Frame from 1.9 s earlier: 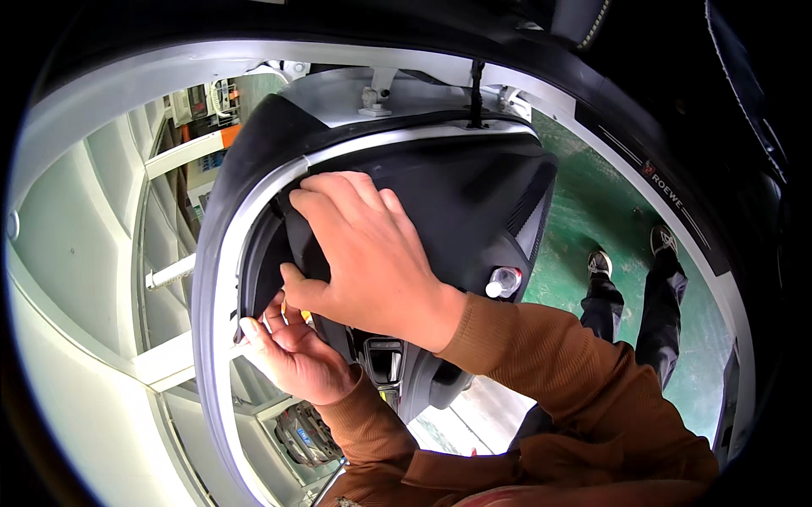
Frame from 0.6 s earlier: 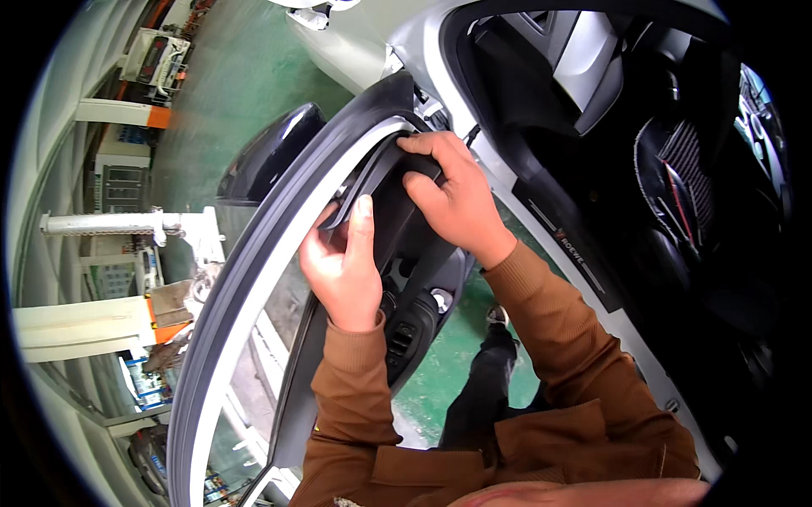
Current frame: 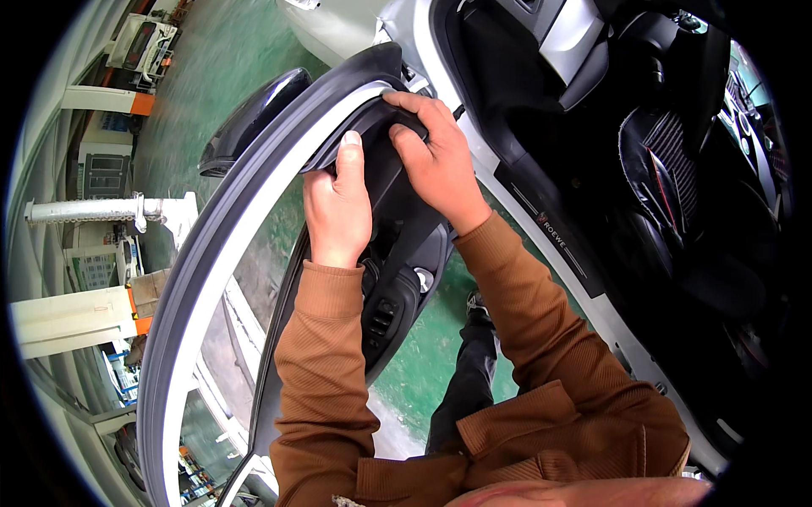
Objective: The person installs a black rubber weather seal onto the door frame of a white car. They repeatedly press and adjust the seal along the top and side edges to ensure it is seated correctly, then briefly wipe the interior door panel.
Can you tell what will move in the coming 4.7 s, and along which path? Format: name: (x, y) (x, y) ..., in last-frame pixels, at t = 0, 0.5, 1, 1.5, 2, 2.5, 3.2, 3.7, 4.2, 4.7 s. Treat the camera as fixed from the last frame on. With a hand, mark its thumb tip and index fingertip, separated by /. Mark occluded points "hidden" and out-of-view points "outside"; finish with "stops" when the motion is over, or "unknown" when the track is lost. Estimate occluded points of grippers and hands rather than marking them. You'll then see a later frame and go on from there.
black triangular plastic trim cover: (354, 129) (355, 135) (356, 132) (358, 134) (355, 131) (354, 136) (342, 135) (328, 139) (334, 156) (374, 142)
left hand: (349, 134)/(353, 133) (339, 132)/(344, 126) (353, 129)/(344, 129) (348, 134)/(339, 134) (348, 136)/(336, 141) (354, 141)/(339, 146) (295, 155)/(311, 132) (300, 153)/(304, 134) (327, 167)/(330, 149) (369, 146)/(360, 134)
right hand: (398, 131)/(394, 105) (396, 132)/(392, 112) (392, 132)/(392, 105) (419, 113)/(406, 106) (410, 105)/(409, 107) (408, 107)/(411, 108) (375, 105)/(381, 101) (349, 152)/(355, 124) (340, 168)/(355, 135) (384, 148)/(392, 134)

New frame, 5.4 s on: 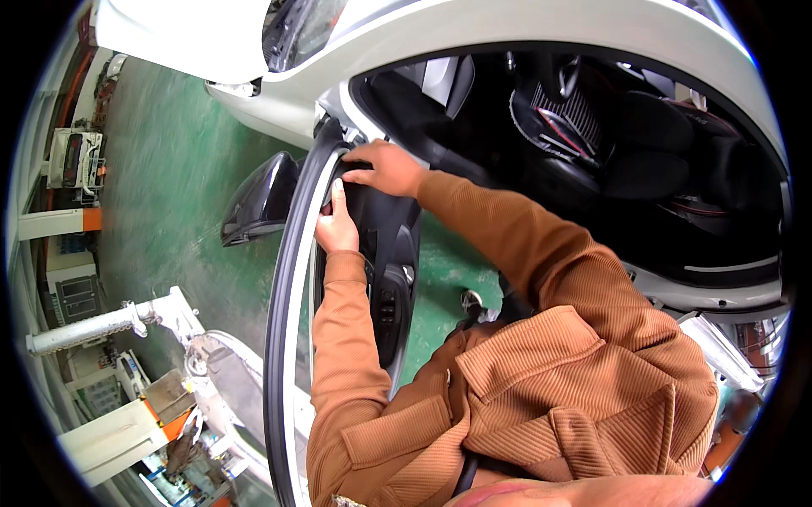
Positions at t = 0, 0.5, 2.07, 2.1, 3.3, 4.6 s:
black triangular plastic trim cover: (340, 175) (339, 186) (330, 197) (330, 197) (334, 190) (337, 187)
left hand: (334, 180)/(327, 181) (343, 188)/(329, 190) (359, 211)/(323, 219) (359, 211)/(325, 220) (367, 193)/(325, 209) (344, 193)/(319, 209)
right hand: (347, 178)/(347, 158) (349, 188)/(356, 177) (348, 172)/(346, 160) (347, 173)/(346, 161) (355, 166)/(344, 155) (360, 154)/(350, 157)

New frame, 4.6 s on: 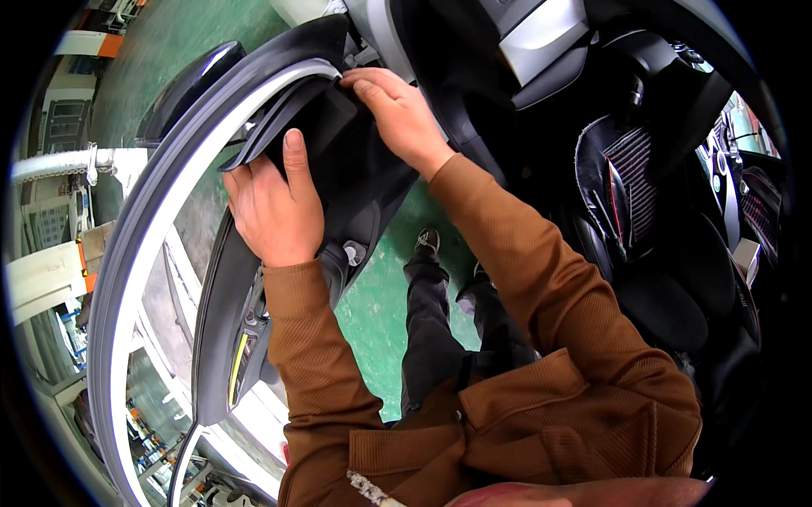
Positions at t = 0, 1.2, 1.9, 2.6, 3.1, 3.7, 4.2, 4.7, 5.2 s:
black triangular plastic trim cover: (298, 119) (333, 167) (316, 154) (366, 180) (471, 277) (458, 381) (460, 419) (458, 410) (412, 379)
left hand: (295, 137)/(261, 140) (383, 183)/(304, 167) (352, 171)/(321, 143) (370, 190)/(347, 148) (483, 305)/(466, 279) (474, 362)/(484, 384) (486, 384)/(493, 407) (468, 372)/(473, 371) (417, 359)/(412, 356)
right hand: (358, 86)/(345, 84) (361, 78)/(380, 105) (371, 97)/(356, 96) (389, 102)/(364, 89) (482, 208)/(460, 236) (576, 271)/(559, 264) (590, 495)/(595, 503) (479, 451)/(487, 441) (432, 413)/(431, 395)

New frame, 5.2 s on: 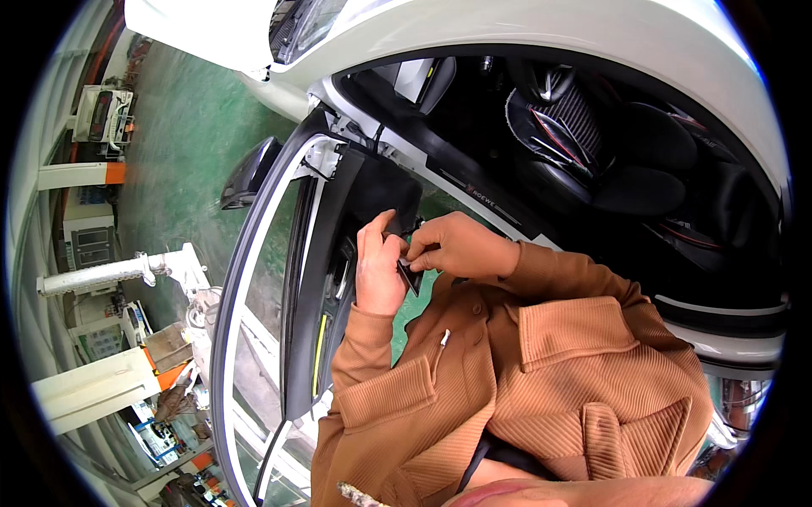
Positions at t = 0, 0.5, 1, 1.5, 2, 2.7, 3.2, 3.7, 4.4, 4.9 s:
black triangular plastic trim cover: (405, 256) (399, 262) (372, 241) (338, 188) (335, 175) (333, 169) (335, 175) (332, 171) (333, 173) (324, 172)
left hand: (409, 252)/(402, 246) (406, 259)/(398, 256) (370, 240)/(368, 238) (345, 200)/(334, 196) (349, 195)/(337, 185) (341, 191)/(334, 182) (348, 200)/(341, 193) (346, 194)/(340, 192) (351, 193)/(337, 185) (347, 281)/(292, 257)
right hand: (418, 267)/(415, 258) (413, 280)/(406, 269) (395, 259)/(372, 238) (377, 189)/(371, 178) (359, 180)/(352, 157) (360, 165)/(354, 145) (356, 178)/(344, 150) (356, 172)/(343, 152) (350, 166)/(344, 156) (382, 190)/(382, 179)

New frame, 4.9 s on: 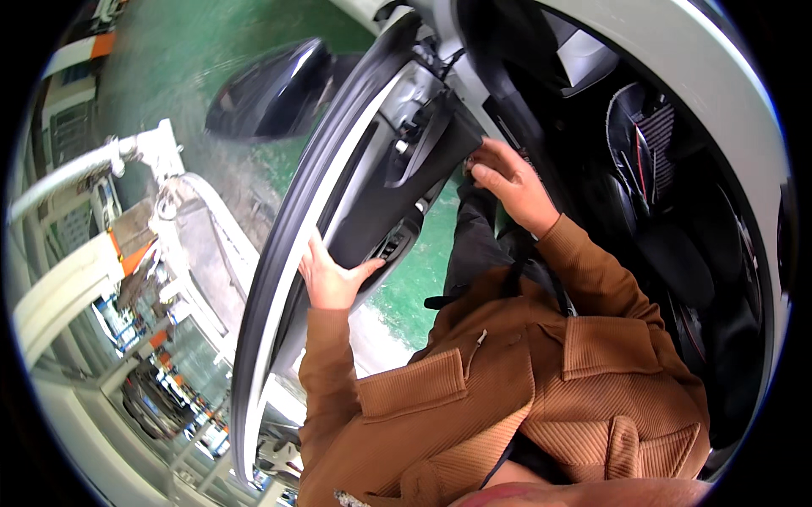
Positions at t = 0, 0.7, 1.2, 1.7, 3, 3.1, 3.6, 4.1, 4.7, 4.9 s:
black triangular plastic trim cover: (419, 142) (419, 142) (419, 142) (419, 142) (419, 142) (419, 142) (419, 142) (419, 142) (382, 133) (367, 130)
left hand: (377, 264)/(307, 218) (374, 240)/(325, 205) (353, 273)/(301, 250) (343, 273)/(294, 249) (354, 236)/(315, 211) (347, 235)/(313, 213) (355, 213)/(322, 189) (380, 217)/(319, 174) (368, 206)/(311, 165) (368, 202)/(314, 160)
right hand: (469, 175)/(466, 149) (375, 246)/(370, 225) (359, 247)/(323, 216) (353, 251)/(320, 217) (353, 220)/(319, 198) (355, 211)/(323, 195) (359, 220)/(325, 189) (418, 164)/(434, 82) (392, 129)/(390, 86) (391, 129)/(391, 85)

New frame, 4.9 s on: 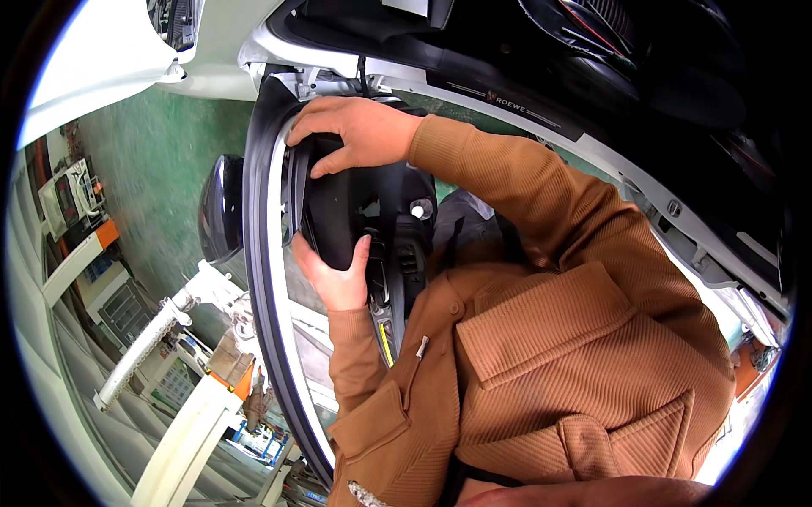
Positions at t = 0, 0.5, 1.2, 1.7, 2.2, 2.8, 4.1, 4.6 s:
black triangular plastic trim cover: (302, 188) (302, 182) (296, 176) (291, 172) (291, 171) (298, 167) (316, 169) (333, 180)
left hand: (360, 236)/(297, 230) (292, 205)/(315, 204) (291, 187)/(309, 185) (286, 178)/(295, 179) (290, 171)/(298, 162) (292, 172)/(299, 165) (319, 180)/(308, 173) (353, 200)/(318, 193)
right hand: (321, 172)/(295, 141) (316, 155)/(299, 128) (296, 134)/(298, 126) (285, 134)/(294, 122) (286, 138)/(294, 127) (299, 135)/(300, 125) (322, 149)/(323, 131) (327, 151)/(331, 130)

